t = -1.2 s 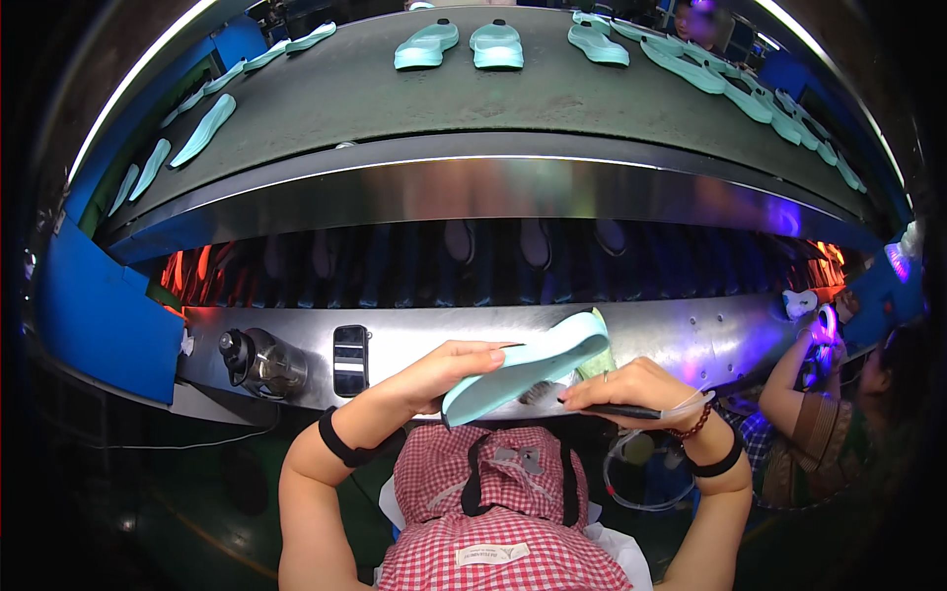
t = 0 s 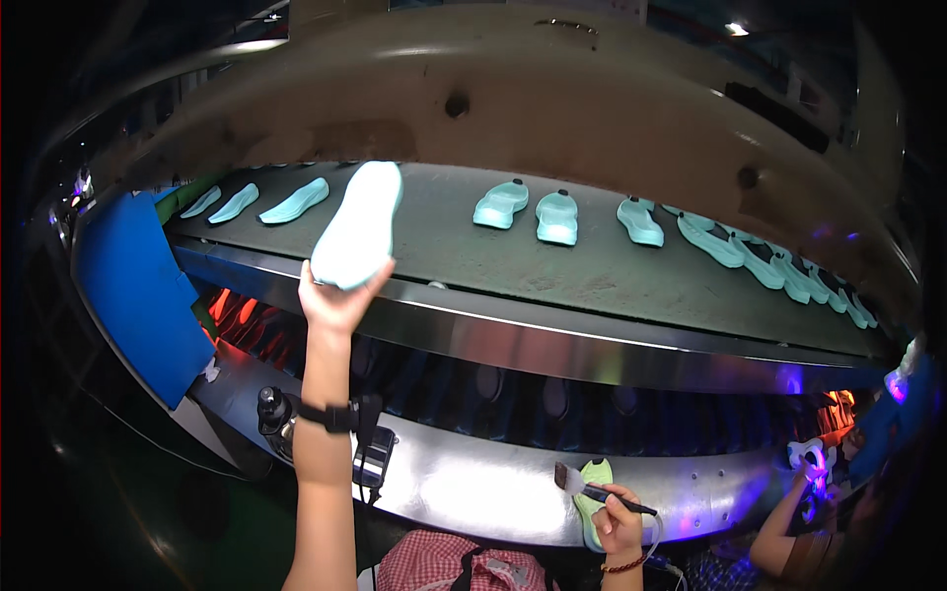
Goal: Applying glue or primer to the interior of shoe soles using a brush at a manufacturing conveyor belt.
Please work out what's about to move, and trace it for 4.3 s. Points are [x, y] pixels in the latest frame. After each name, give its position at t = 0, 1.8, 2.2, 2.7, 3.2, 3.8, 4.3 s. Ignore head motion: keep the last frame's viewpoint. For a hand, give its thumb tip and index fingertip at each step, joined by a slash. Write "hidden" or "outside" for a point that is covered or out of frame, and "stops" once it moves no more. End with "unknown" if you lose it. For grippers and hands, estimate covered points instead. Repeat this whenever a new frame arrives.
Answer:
mint shoe sole: [500, 202] [540, 257] [537, 260] [544, 258] [520, 253] stops
left hand: [317, 267]/[362, 248] [602, 345]/[576, 300] [605, 342]/[575, 307] [596, 347]/[568, 319] [579, 343]/[549, 314] [580, 344]/[555, 311] [585, 341]/[556, 311]
right hand: [612, 500]/[608, 489] [596, 513]/[590, 506] [610, 513]/[599, 507] [608, 513]/[595, 507] [592, 511]/[590, 503] stops

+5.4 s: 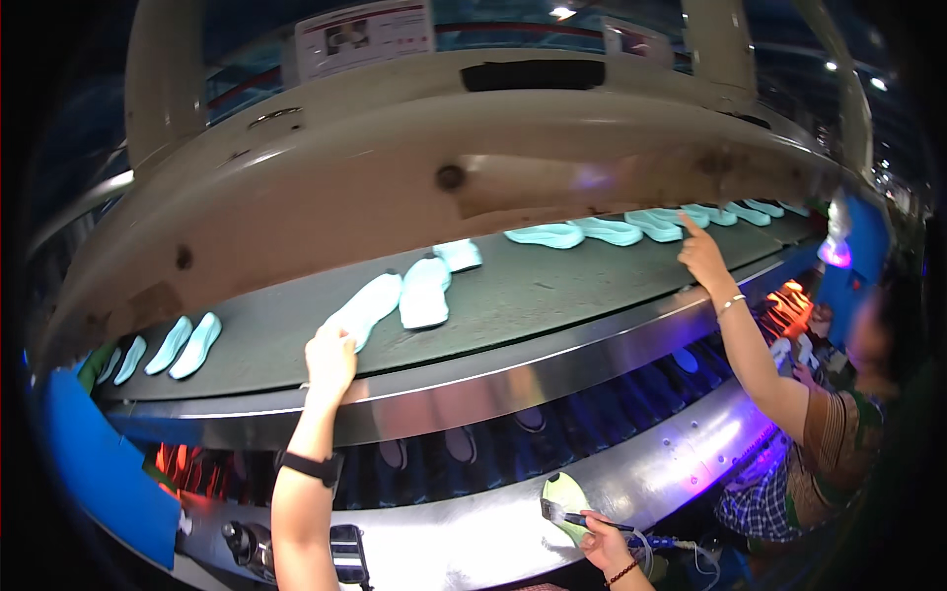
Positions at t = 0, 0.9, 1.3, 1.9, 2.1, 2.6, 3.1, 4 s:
black-handled glue brush: [582, 519] [569, 516] [529, 517] [528, 554] [520, 529] [528, 536] [547, 551] [536, 580]
mint shoe sole: [360, 313] [429, 535] [498, 545] [473, 533] [492, 538] [463, 520] [416, 523] [476, 499]
left hand: [348, 343]/[344, 340] [400, 529]/[447, 518] [450, 525]/[510, 518] [425, 518]/[480, 508] [437, 516]/[491, 501] [403, 515]/[472, 494] [354, 534]/[411, 492] [430, 534]/[470, 515]
right hand: [590, 520]/[584, 514] [575, 522]/[572, 510] [527, 521]/[523, 510] [517, 568]/[512, 559] [500, 537]/[496, 525] [522, 546]/[514, 534] [532, 566]/[523, 554] [529, 587]/[514, 576]

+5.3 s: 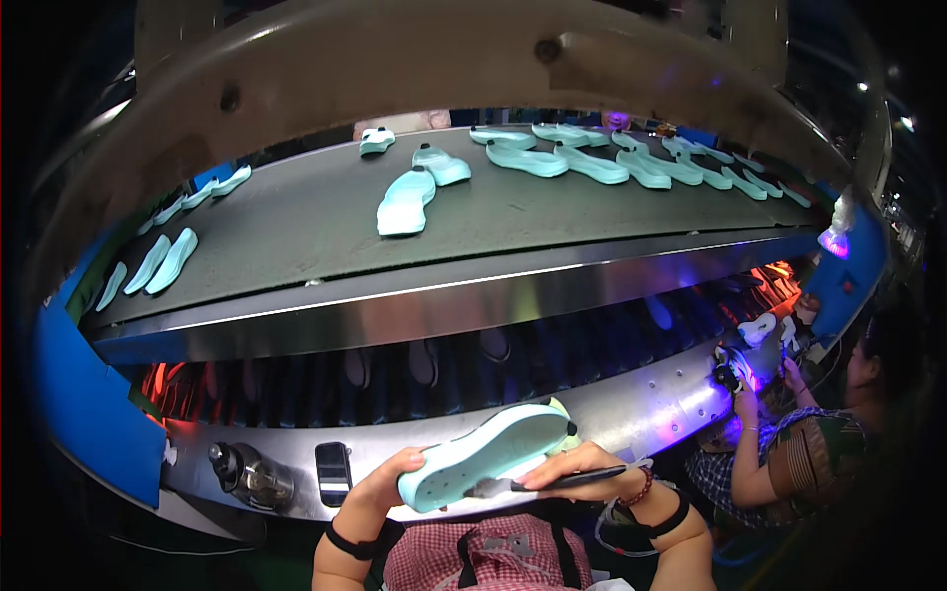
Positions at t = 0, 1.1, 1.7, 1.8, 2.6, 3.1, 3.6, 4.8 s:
black-handled glue brush: [545, 482] [527, 462] [524, 512] [528, 467] [534, 492] [522, 455] [510, 470] [573, 466]
mint shoe sole: [482, 455] [461, 440] [445, 451] [455, 455] [425, 425] [439, 397] [440, 371] [489, 444]
left hand: [417, 455]/[460, 460] [404, 420]/[470, 410] [389, 437]/[454, 419] [393, 438]/[460, 416] [360, 421]/[425, 387] [388, 420]/[443, 389] [395, 413]/[447, 384] [473, 432]/[493, 438]
right hand: [546, 494]/[530, 485] [527, 478]/[522, 462] [520, 513]/[510, 502] [512, 485]/[504, 472] [524, 499]/[513, 483] [523, 462]/[515, 448] [505, 477]/[493, 462] [564, 476]/[540, 474]

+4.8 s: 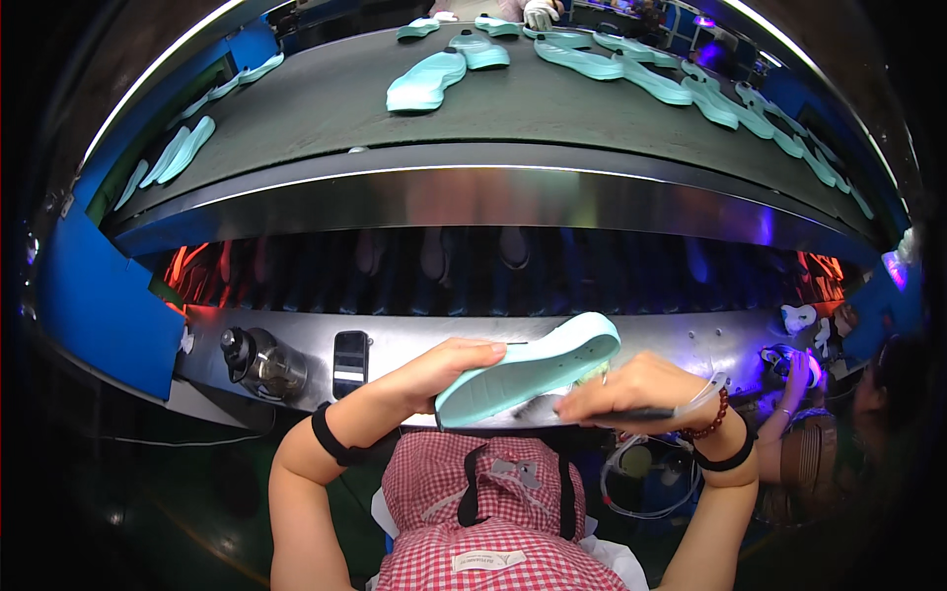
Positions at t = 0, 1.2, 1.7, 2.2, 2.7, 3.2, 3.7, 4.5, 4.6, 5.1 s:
black-handled glue brush: [607, 412] [612, 365] [558, 349] [586, 360] [599, 386] [604, 386] [602, 385] [604, 395] [607, 391] [599, 384]
mint shoe sole: [527, 369] [302, 101] [290, 108] stops
mint shoe sole: [425, 81] [425, 81] [413, 90] hidden hidden hidden [570, 85] [503, 312] [489, 331] [465, 332]
mint shoe sole: [479, 52] [479, 52] [479, 52] [561, 68] [629, 91] [666, 87] stops
left hand: [509, 349]/[528, 358] [280, 136]/[326, 123] [416, 118]/[397, 107] [424, 89]/[429, 69] [580, 108]/[596, 93] [621, 87]/[644, 65] [563, 125]/[556, 108] [491, 351]/[492, 309] [493, 358]/[493, 316] [491, 364]/[490, 323]
right hand: [594, 421]/[571, 413] [617, 368]/[612, 359] [572, 372]/[562, 367] [588, 363]/[578, 359] [602, 390]/[591, 383] [607, 385]/[596, 379] [609, 388]/[597, 381] [609, 397]/[601, 390] [609, 396]/[601, 389] [603, 384]/[598, 380]

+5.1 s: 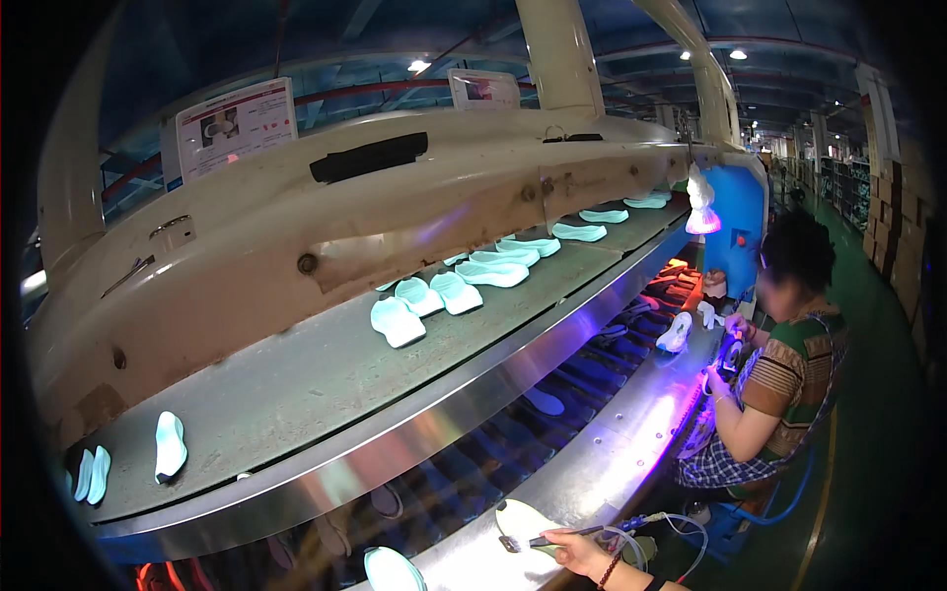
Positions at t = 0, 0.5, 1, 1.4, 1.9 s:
black-handled glue brush: [547, 539] [549, 542] [558, 526] [520, 567] [507, 569]
mint shoe sole: [395, 573] [461, 581] [439, 569] [465, 425] [459, 442]
left hand: [431, 585]/[411, 558] [437, 589]/[413, 563] [444, 578]/[409, 551] [470, 468]/[433, 450] [468, 476]/[436, 462]
right hand: [551, 537]/[545, 537] [553, 540]/[546, 540] [555, 531]/[544, 519] [543, 567]/[511, 553] [537, 571]/[501, 557]

